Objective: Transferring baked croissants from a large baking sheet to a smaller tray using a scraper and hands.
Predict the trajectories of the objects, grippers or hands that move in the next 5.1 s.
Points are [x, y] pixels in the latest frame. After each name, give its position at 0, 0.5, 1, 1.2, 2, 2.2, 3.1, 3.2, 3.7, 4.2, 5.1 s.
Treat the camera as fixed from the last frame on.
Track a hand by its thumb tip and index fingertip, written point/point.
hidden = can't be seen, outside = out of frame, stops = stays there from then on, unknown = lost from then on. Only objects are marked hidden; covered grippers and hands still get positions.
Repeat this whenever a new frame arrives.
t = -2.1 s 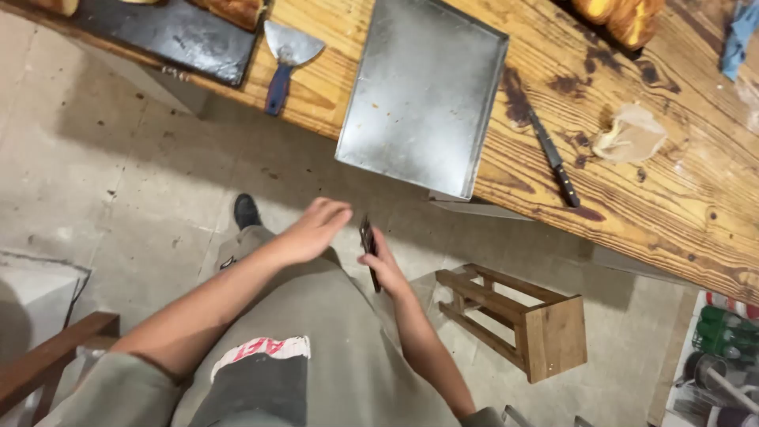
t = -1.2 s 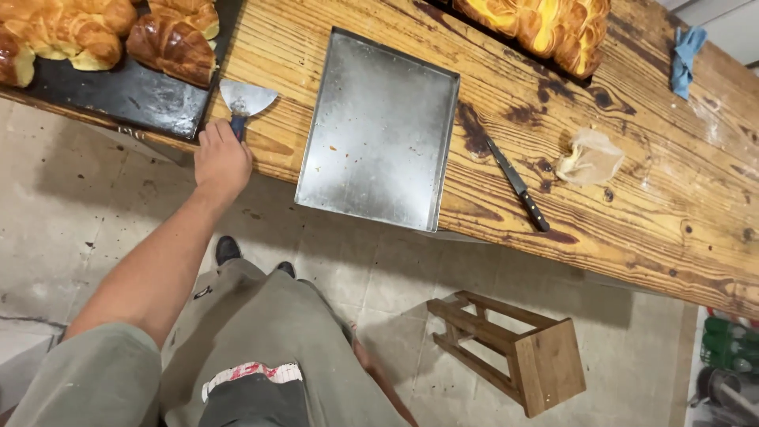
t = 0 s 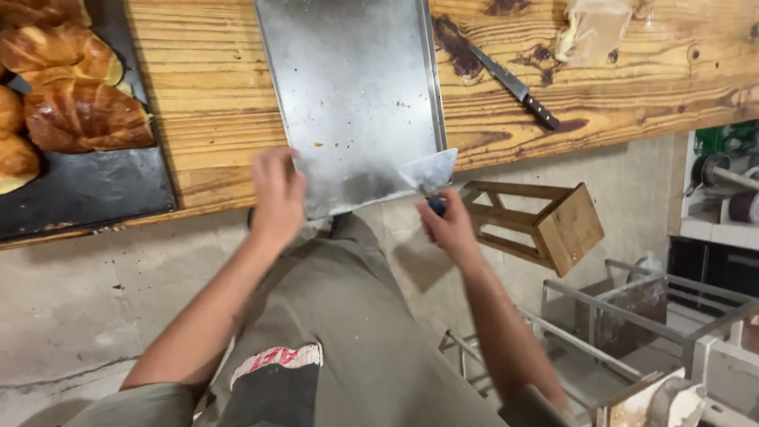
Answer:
metal scraper with blue handle: [432, 184] [403, 171] [441, 164] [426, 110] [334, 25] [416, 37] [368, 108] [414, 116] [398, 151] [342, 189] [309, 27]
small silver metal tray: [353, 89] [363, 99] [360, 96] [355, 97] [362, 107] [357, 100] [361, 100] [361, 99] [360, 102] [356, 95] [359, 110]
left hand: [304, 175]/[298, 154] [293, 102]/[268, 83] [302, 98]/[274, 69] [305, 102]/[272, 69] [309, 109]/[272, 76] [306, 105]/[269, 74] [299, 112]/[272, 78] [296, 111]/[272, 78] [292, 103]/[272, 78] [293, 112]/[274, 82] [298, 115]/[269, 79]
right hand: [420, 203]/[431, 197] [405, 182]/[416, 181] [440, 177]/[457, 190] [416, 134]/[434, 142] [333, 40]/[358, 43] [417, 58]/[439, 57] [371, 121]/[393, 117] [420, 128]/[438, 126] [409, 165]/[413, 157] [345, 201]/[361, 199] [312, 41]/[338, 42]

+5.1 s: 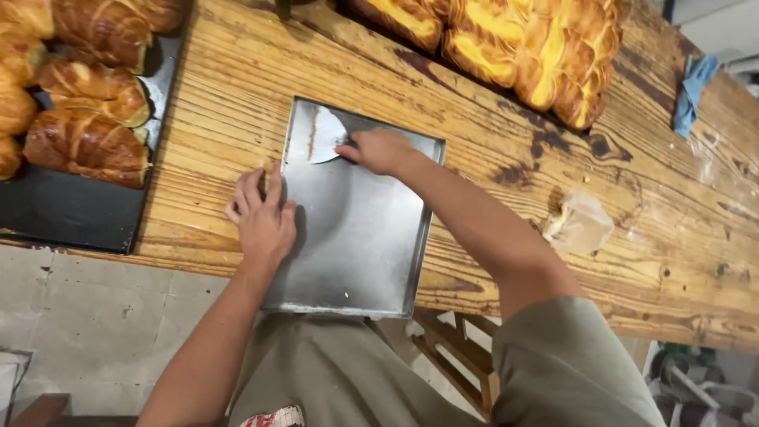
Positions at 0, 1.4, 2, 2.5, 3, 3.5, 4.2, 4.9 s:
metal scraper with blue handle: [334, 139] [308, 192] [297, 240] [297, 285] [208, 338] [477, 287] [444, 276] [427, 343]
small silver metal tray: [353, 213] [354, 214] [345, 218] [347, 212] [347, 212] [360, 224] [292, 184] [282, 182]
left hand: [293, 203]/[280, 165] [290, 228]/[284, 196] [252, 268]/[268, 247] [241, 302]/[258, 268] [133, 331]/[157, 315] [329, 304]/[347, 312] [249, 279]/[278, 287] [243, 277]/[271, 290]
right hand: [334, 148]/[357, 154] [309, 203]/[335, 203] [296, 254]/[320, 247] [299, 300]/[320, 286] [223, 364]/[240, 330] [470, 299]/[466, 317] [432, 293]/[436, 302] [423, 359]/[426, 362]

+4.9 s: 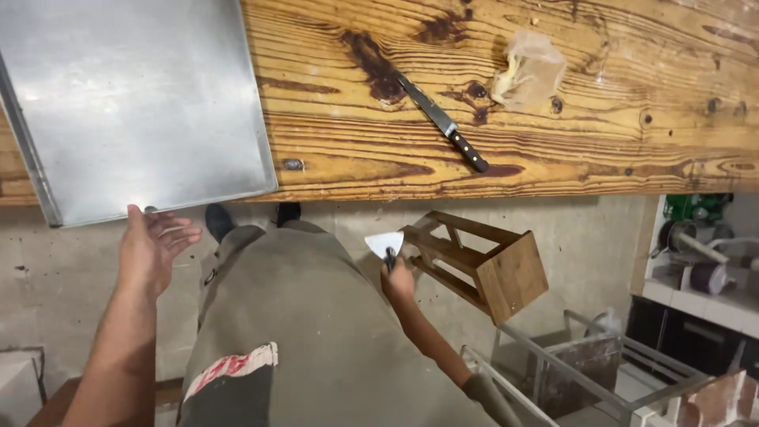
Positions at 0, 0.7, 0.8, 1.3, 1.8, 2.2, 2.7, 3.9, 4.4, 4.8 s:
metal scraper with blue handle: [388, 250] [385, 263] [381, 270] [287, 263] outside outside outside outside outside outside
left hand: [128, 206]/[175, 217] [134, 212]/[168, 220] [119, 221]/[149, 227] [91, 290]/[94, 302] outside outside outside outside outside outside
right hand: [385, 265]/[391, 269] [388, 265]/[393, 257] [385, 261]/[392, 253] [286, 278]/[298, 283] outside outside outside outside outside outside

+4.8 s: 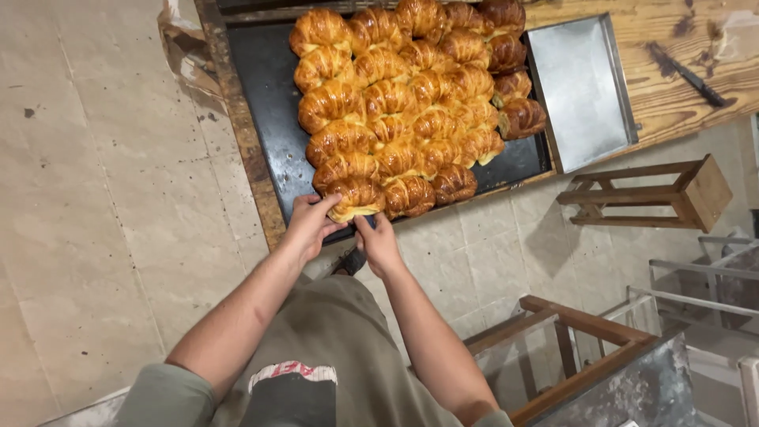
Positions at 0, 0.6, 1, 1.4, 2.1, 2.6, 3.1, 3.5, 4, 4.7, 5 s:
metal scraper with blue handle: [369, 221] [371, 223] [375, 226] [378, 228] [385, 234] [378, 240] [415, 238] [554, 200] [584, 161] [644, 142] [651, 133]
row of three joined croissants: [346, 173] [348, 176] [352, 172] [349, 178] [356, 183] [342, 192] [374, 181] [536, 144] [576, 117] [604, 109] [586, 117]
left hand: [340, 194]/[319, 200] [326, 177]/[293, 172] [326, 132]/[313, 138] [328, 144]/[317, 134] [339, 161]/[322, 144] [313, 175]/[298, 164] [326, 159]/[332, 143] [540, 100]/[533, 99] [606, 115]/[601, 83] [640, 114]/[617, 81] [634, 70]/[610, 67]
right hand: [358, 220]/[358, 222] [354, 219]/[362, 208] [365, 221]/[369, 210] [366, 227]/[365, 216] [370, 235]/[368, 220] [361, 240]/[357, 221] [397, 236]/[392, 216] [538, 198]/[541, 178] [574, 159]/[574, 155] [665, 158]/[654, 153] [664, 149]/[655, 145]

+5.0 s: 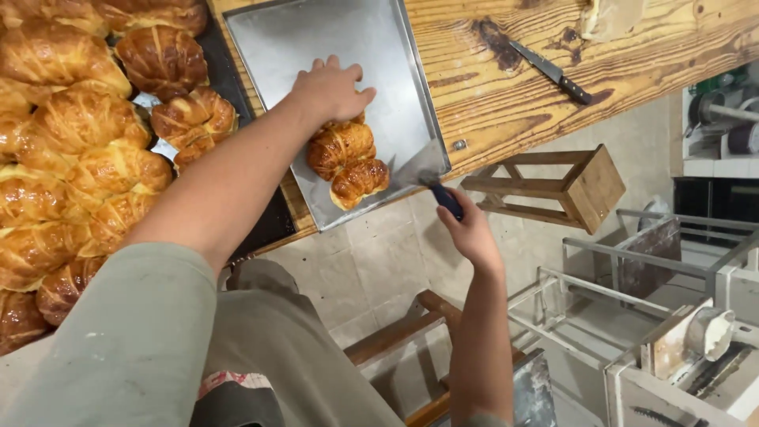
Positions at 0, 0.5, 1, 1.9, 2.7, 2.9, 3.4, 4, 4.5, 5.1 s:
metal scraper with blue handle: [429, 177] [391, 185] [398, 169] outside outside outside outside outside outside [297, 137]
row of three joined croissants: [342, 149] [331, 160] stops
row of three joined croissants: outside outside outside outside outside outside outside outside outside [267, 57]
left hand: [376, 87]/[360, 74] [372, 112]/[350, 109] [359, 137]/[357, 114] outside outside outside outside outside outside outside
right hand: [439, 204]/[439, 192] [407, 215]/[409, 200] [401, 204]/[414, 188] outside outside outside outside outside outside [292, 144]/[295, 137]

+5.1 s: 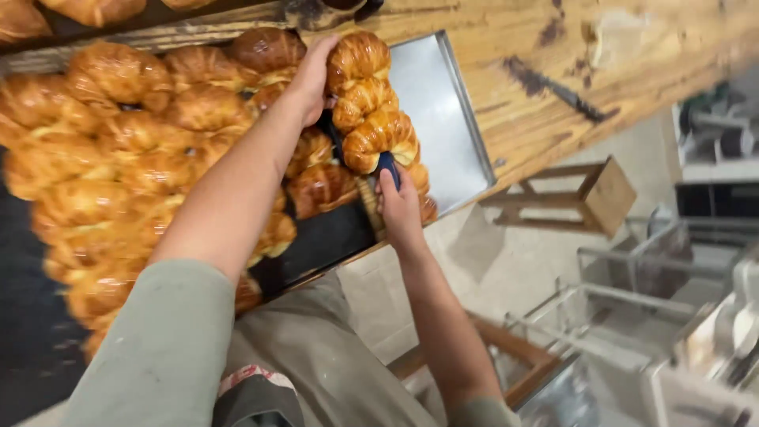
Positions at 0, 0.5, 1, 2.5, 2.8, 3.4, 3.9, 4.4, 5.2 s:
metal scraper with blue handle: [387, 164] [394, 132] [403, 123] [439, 62] [414, 54] [420, 56] [416, 68] [414, 70] [466, 56]
row of three joined croissants: [365, 103] [380, 81] [381, 78] [382, 78] [380, 80] [380, 85] [371, 84] [367, 83] [386, 92]
left hand: [334, 32]/[348, 44] [376, 46]/[349, 34] [379, 125]/[364, 94] [368, 90]/[361, 80] [372, 56]/[350, 38] [393, 58]/[377, 23] [361, 44]/[350, 24] [345, 40]/[332, 28] [422, 35]/[410, 38]
right hand: [385, 169]/[383, 164] [396, 139]/[393, 144] [413, 127]/[406, 141] [456, 93]/[451, 78] [432, 81]/[426, 70] [439, 86]/[431, 73] [434, 95]/[423, 88] [432, 95]/[421, 89] [473, 84]/[468, 76]

